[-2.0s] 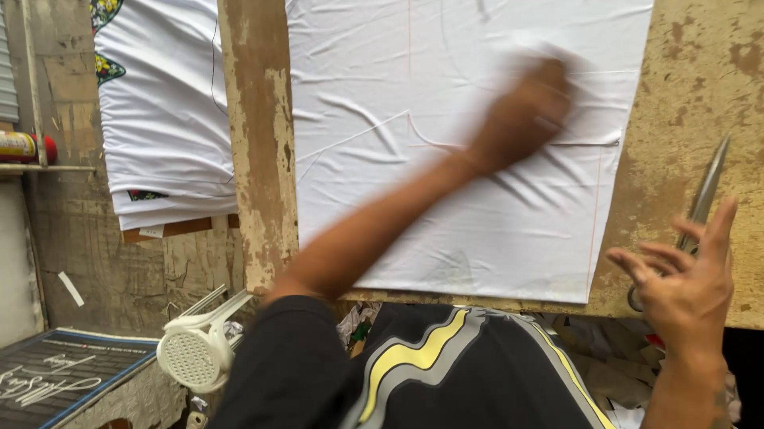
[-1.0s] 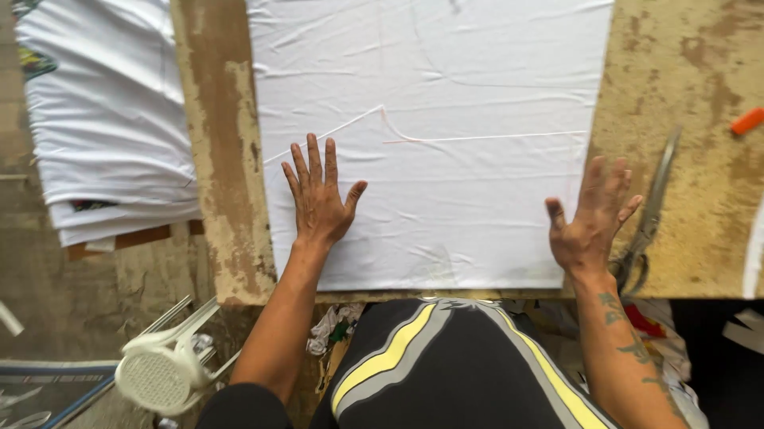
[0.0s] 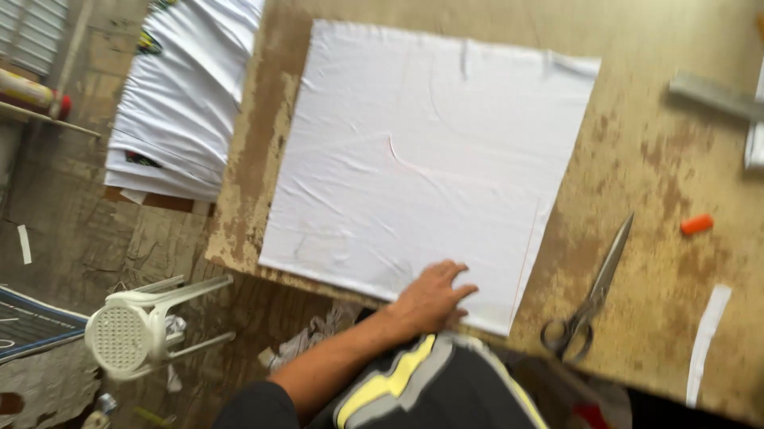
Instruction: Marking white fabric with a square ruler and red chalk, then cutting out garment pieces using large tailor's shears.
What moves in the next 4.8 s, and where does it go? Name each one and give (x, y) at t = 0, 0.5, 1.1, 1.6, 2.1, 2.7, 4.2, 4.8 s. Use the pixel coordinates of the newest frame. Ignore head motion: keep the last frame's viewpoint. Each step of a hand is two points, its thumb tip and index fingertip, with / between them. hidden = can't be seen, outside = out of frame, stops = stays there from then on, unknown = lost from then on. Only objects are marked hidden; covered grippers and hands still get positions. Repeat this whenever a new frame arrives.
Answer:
large tailor's shears: (593, 304) (593, 304) (665, 296) (652, 302) stops
metal L-square ruler: outside (687, 155) (496, 136) (508, 198) (491, 195) (493, 195) (487, 191) (487, 191)
red tailor's chalk: (696, 224) (696, 224) (696, 224) (696, 224) (696, 224) hidden hidden (388, 150)
left hand: (465, 318)/(475, 293) (600, 281)/(605, 206) (304, 196)/(327, 162) (338, 169)/(337, 145) (300, 149)/(288, 133) (299, 149)/(290, 137) (430, 213)/(420, 180) (434, 218)/(420, 190)

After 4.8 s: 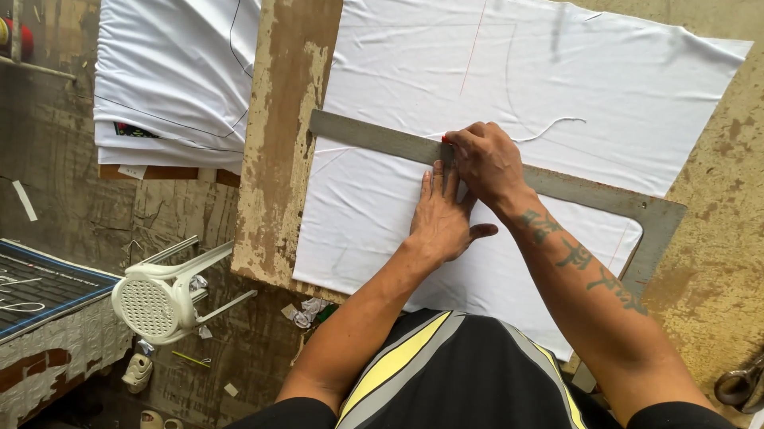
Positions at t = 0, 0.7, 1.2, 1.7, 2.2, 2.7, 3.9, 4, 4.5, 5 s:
metal L-square ruler: (561, 187) (561, 187) (695, 132) (439, 108) (442, 115) (444, 110) (467, 89) (497, 89) (423, 113) (399, 98)
red tailor's chalk: (446, 139) hidden hidden (477, 208) (476, 197) (489, 132) (496, 133) hidden hidden hidden
left hand: (500, 227)/(480, 183) (499, 221)/(477, 172) (563, 279)/(544, 187) (387, 137)/(404, 110) (394, 126)/(410, 105) (396, 124)/(411, 103) (414, 130)/(418, 97) (445, 149)/(442, 104) (302, 145)/(302, 107) (284, 127)/(287, 103)
right hand: (459, 144)/(449, 140) (673, 240)/(679, 255) (675, 218)/(723, 200) (466, 210)/(475, 197) (472, 197)/(478, 191) (487, 148)/(494, 136) (484, 123)/(488, 126) (488, 123)/(481, 127) (494, 98)/(500, 114) (452, 86)/(479, 96)

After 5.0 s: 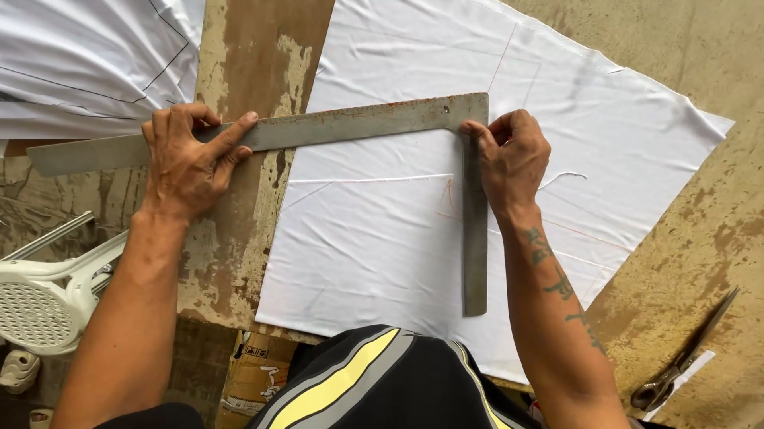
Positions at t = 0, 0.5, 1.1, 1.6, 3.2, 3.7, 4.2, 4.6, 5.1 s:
metal L-square ruler: (394, 119) (371, 122) (371, 116) (372, 113) (371, 118) (383, 115) (385, 116) (377, 116) (378, 115)
left hand: (247, 148)/(252, 117) (248, 146)/(250, 115) (243, 137)/(244, 108) (245, 132)/(248, 102) (245, 135)/(248, 106) (265, 74)/(327, 34) (280, 56)/(313, 41) (252, 138)/(259, 110) (242, 131)/(256, 101)
right hand: (463, 121)/(492, 138) (464, 120)/(492, 137) (465, 124)/(487, 135) (467, 127)/(488, 136) (465, 138)/(486, 138) (464, 135)/(489, 124) (463, 142)/(483, 115) stops

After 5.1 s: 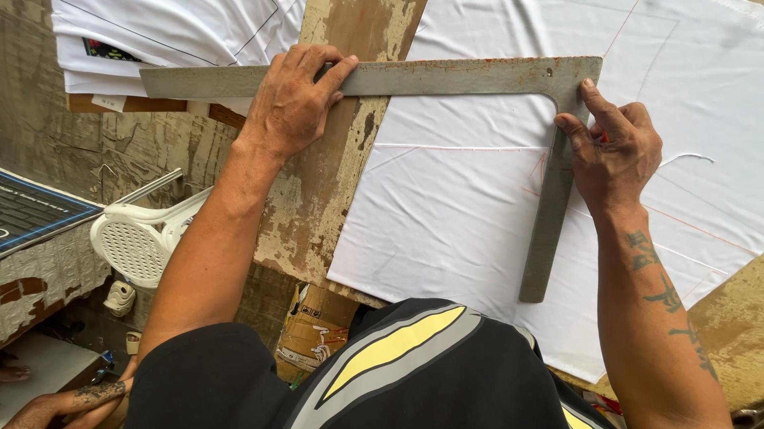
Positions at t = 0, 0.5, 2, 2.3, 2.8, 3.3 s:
metal L-square ruler: (472, 76) (465, 76) (473, 73) (466, 74) (468, 76) outside
red tailor's chalk: (602, 137) (606, 136) (601, 133) (604, 133) (743, 79) (418, 44)
left hand: (332, 88)/(351, 57) (338, 93)/(353, 57) (333, 91)/(353, 58) (336, 90)/(356, 57) (429, 130)/(426, 81) (508, 141)/(478, 88)
right hand: (561, 115)/(588, 87) (564, 115)/(593, 82) (565, 109)/(592, 81) (565, 110)/(594, 80) (707, 79)/outside (424, 39)/(406, 33)

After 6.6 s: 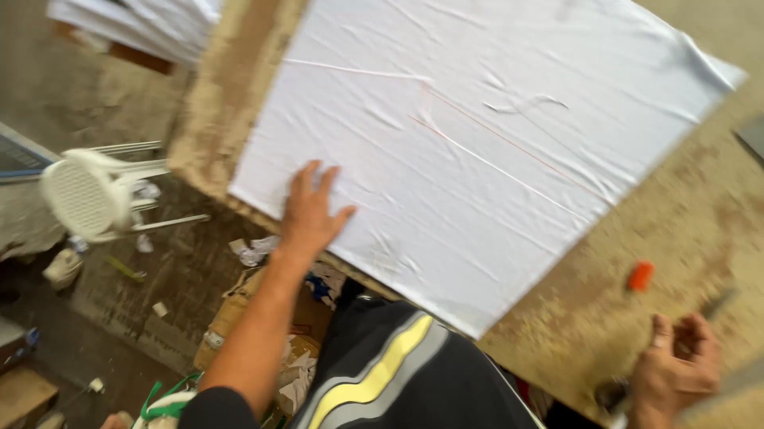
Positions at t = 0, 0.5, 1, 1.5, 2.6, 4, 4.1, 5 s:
large tailor's shears: (668, 348) (614, 263) (554, 171) (488, 70) (450, 89) (437, 91) (431, 90) (394, 83)
white fabric sheet with pattern lines: (466, 119) (466, 119) (466, 119) (466, 119) (466, 119) (450, 81) (446, 80) (432, 74)
left hand: (351, 209)/(335, 168) (352, 198)/(330, 162) (341, 132)/(307, 109) (337, 125)/(308, 108) (340, 122)/(295, 97) (338, 121)/(296, 98) (336, 120)/(295, 98) (328, 113)/(294, 97)

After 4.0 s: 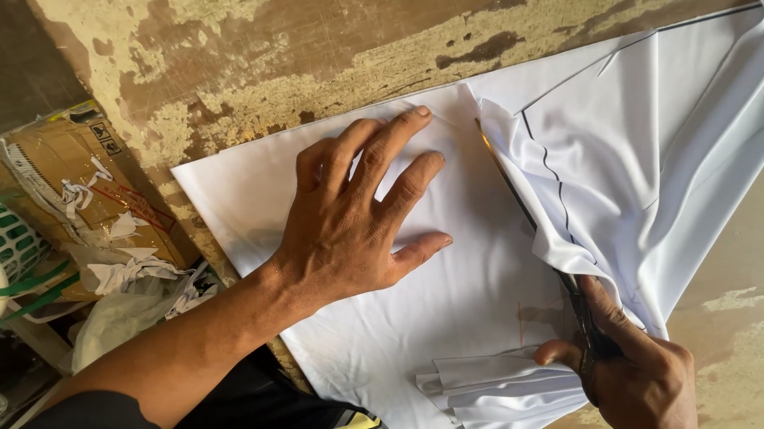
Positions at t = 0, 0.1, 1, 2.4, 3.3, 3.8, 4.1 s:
large tailor's shears: (567, 280) (567, 282) (553, 251) outside outside outside hidden
white fabric sheet with pattern lines: (561, 220) (562, 223) (565, 215) (482, 246) (527, 264) (536, 260) (521, 256)
left hand: (449, 233)/(432, 162) (449, 233)/(432, 163) (456, 237)/(435, 164) outside outside (564, 196)/(609, 176) (588, 156)/(595, 156)
right hand: (544, 349)/(590, 295) (539, 351)/(585, 294) (534, 334)/(578, 251) (551, 414)/(564, 400) (746, 415)/outside (667, 420)/(703, 427) (643, 397)/(653, 400)

